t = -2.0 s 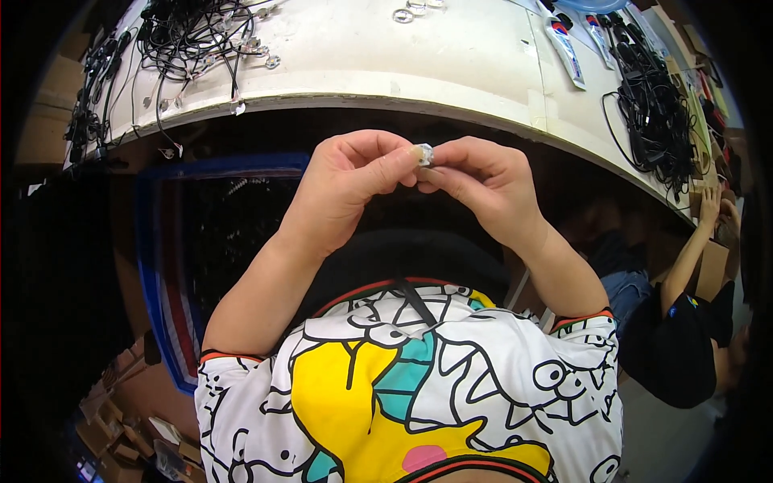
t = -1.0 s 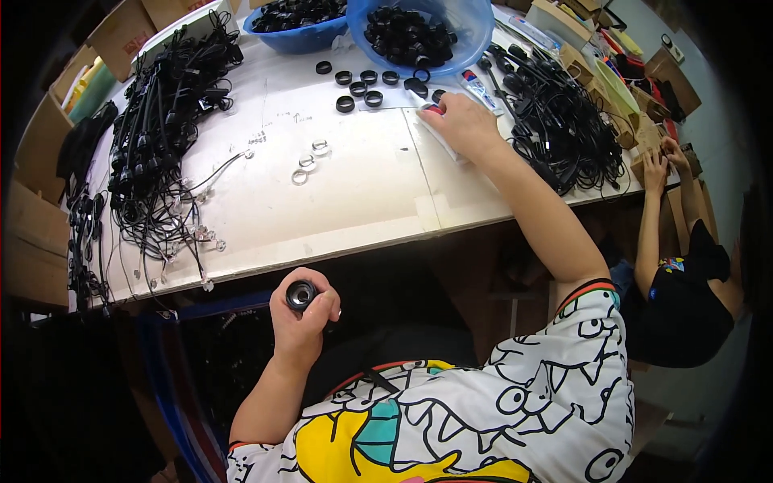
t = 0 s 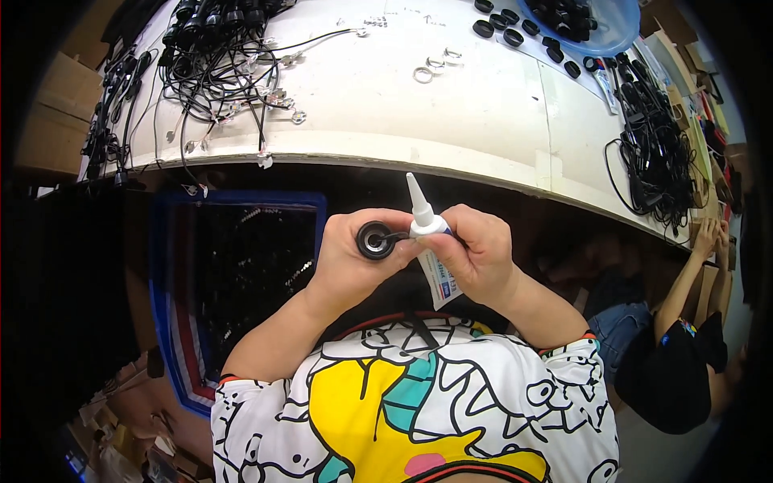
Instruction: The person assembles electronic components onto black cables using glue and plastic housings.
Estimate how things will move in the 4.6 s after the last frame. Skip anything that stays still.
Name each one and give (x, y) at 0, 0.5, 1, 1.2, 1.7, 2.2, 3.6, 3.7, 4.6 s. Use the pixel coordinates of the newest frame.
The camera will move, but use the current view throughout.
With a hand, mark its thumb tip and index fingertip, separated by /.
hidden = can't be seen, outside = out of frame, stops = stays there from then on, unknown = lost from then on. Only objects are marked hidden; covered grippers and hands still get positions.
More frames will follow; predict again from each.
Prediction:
black lamp housing with cable and LED: (376, 239) (388, 232) (400, 222) (398, 227) (400, 233) (397, 230) (424, 230) (425, 231) (435, 221)
white glue tube: (435, 254) (449, 254) (511, 272) (502, 279) (491, 286) (493, 287) (516, 292) (515, 291) (514, 236)
left hand: (421, 248)/(420, 229) (432, 240)/(431, 221) (428, 244)/(437, 218) (419, 248)/(432, 222) (420, 250)/(435, 225) (418, 253)/(436, 225) (453, 241)/(463, 219) (453, 240)/(464, 216) (455, 251)/(473, 196)
right hand: (423, 241)/(438, 239) (438, 232)/(454, 232) (487, 227)/(470, 251) (474, 233)/(462, 260) (458, 237)/(454, 267) (453, 237)/(443, 263) (485, 265)/(495, 277) (480, 261)/(490, 273) (514, 204)/(510, 214)

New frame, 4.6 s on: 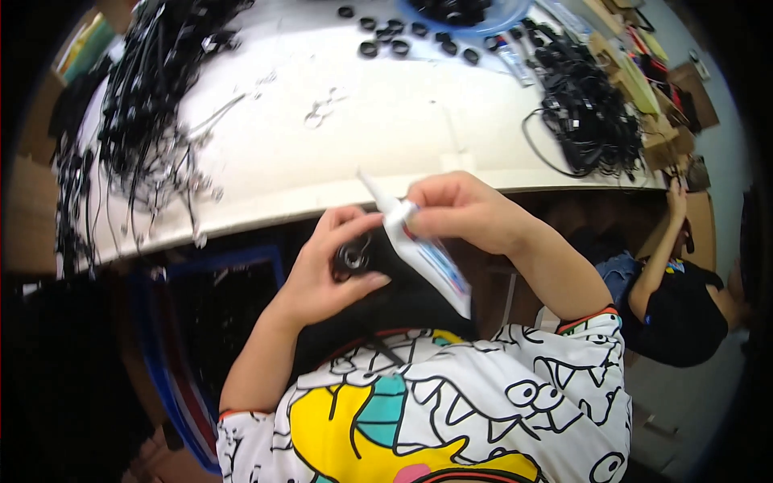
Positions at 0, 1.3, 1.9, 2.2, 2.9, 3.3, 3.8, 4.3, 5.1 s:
black lamp housing with cable and LED: (351, 257) (306, 254) (341, 266) (297, 248) (341, 278) (342, 276) (346, 269) (273, 240) (307, 220)
white glue tube: (423, 254) (456, 90) stops
clear round lens: (314, 120) (314, 120) (314, 120) (314, 120) (314, 120) (314, 120) (314, 120) (314, 120) (319, 178)
left hand: (378, 279)/(382, 222) (338, 275)/(309, 194) (370, 297)/(357, 208) (334, 268)/(299, 219) (335, 282)/(361, 260) (344, 279)/(363, 261) (339, 276)/(360, 254) (269, 264)/(296, 215) (309, 247)/(327, 224)
right hand: (411, 225)/(414, 234) (351, 292)/(344, 283) (344, 287)/(341, 281) (341, 280)/(341, 272) (386, 247)/(377, 239) (384, 250)/(375, 244) (381, 265)/(374, 256) (378, 184)/(368, 167) (342, 190)/(326, 166)

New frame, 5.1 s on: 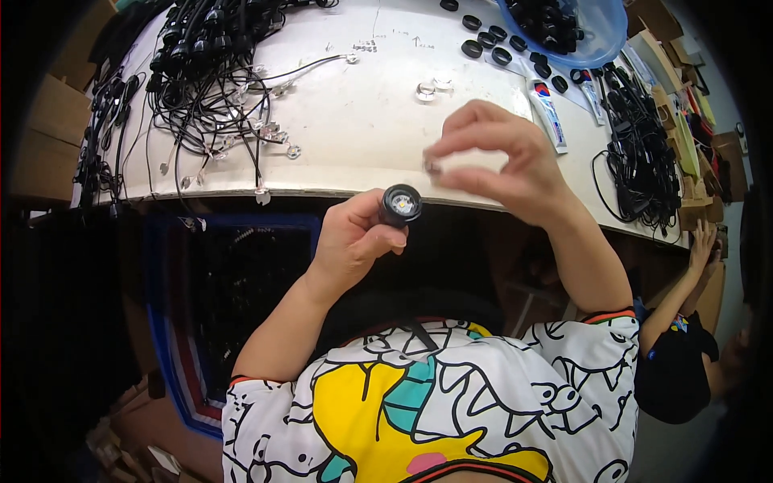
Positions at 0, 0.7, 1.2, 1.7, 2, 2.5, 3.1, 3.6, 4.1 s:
black lamp housing with cable and LED: (401, 204) (419, 219) (405, 219) (417, 216) (426, 236) (436, 259) (445, 243) stops
clear round lens: (432, 167) (423, 215) (408, 215) (423, 212) hidden hidden hidden hidden hidden
black plastic ring cap: (501, 56) (501, 56) (476, 122) (472, 157) (442, 233) (456, 264) (467, 243) stops
left hand: (410, 234)/(413, 212) (431, 248)/(428, 220) (414, 246)/(416, 219) (414, 235)/(425, 214) (429, 251)/(438, 233) (434, 270)/(443, 246) (444, 264)/(450, 235) stops
right hand: (448, 184)/(438, 156) (503, 87)/(503, 66) (485, 107)/(491, 122) (481, 179)/(469, 144) (462, 245)/(443, 209) (465, 279)/(442, 240) (475, 277)/(465, 227) (480, 269)/(469, 220) (474, 271)/(462, 220)

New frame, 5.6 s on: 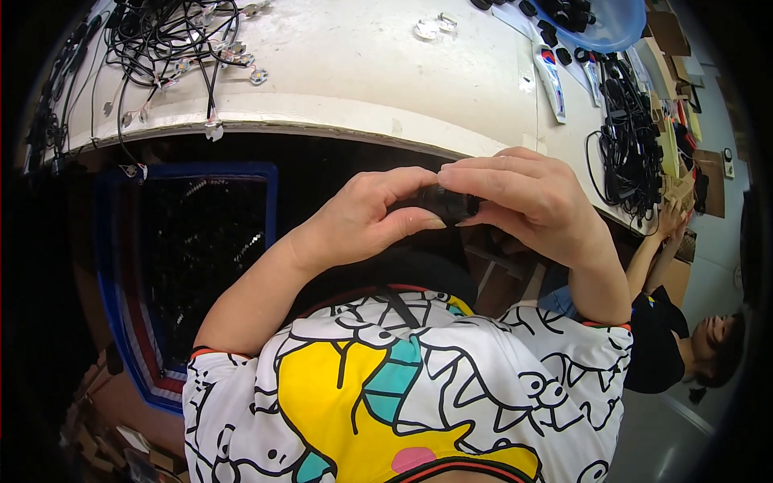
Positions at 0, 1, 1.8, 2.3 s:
black lamp housing with cable and LED: (437, 203) (443, 205) (455, 212) (310, 100)
black plastic ring cap: (463, 203) (468, 198) (476, 205) (305, 81)
left hand: (435, 218)/(444, 191) (448, 242)/(445, 202) (449, 237)/(451, 206) (337, 128)/(345, 92)
right hand: (473, 219)/(454, 176) (471, 239)/(484, 191) (483, 229)/(484, 202) (379, 212)/(363, 197)

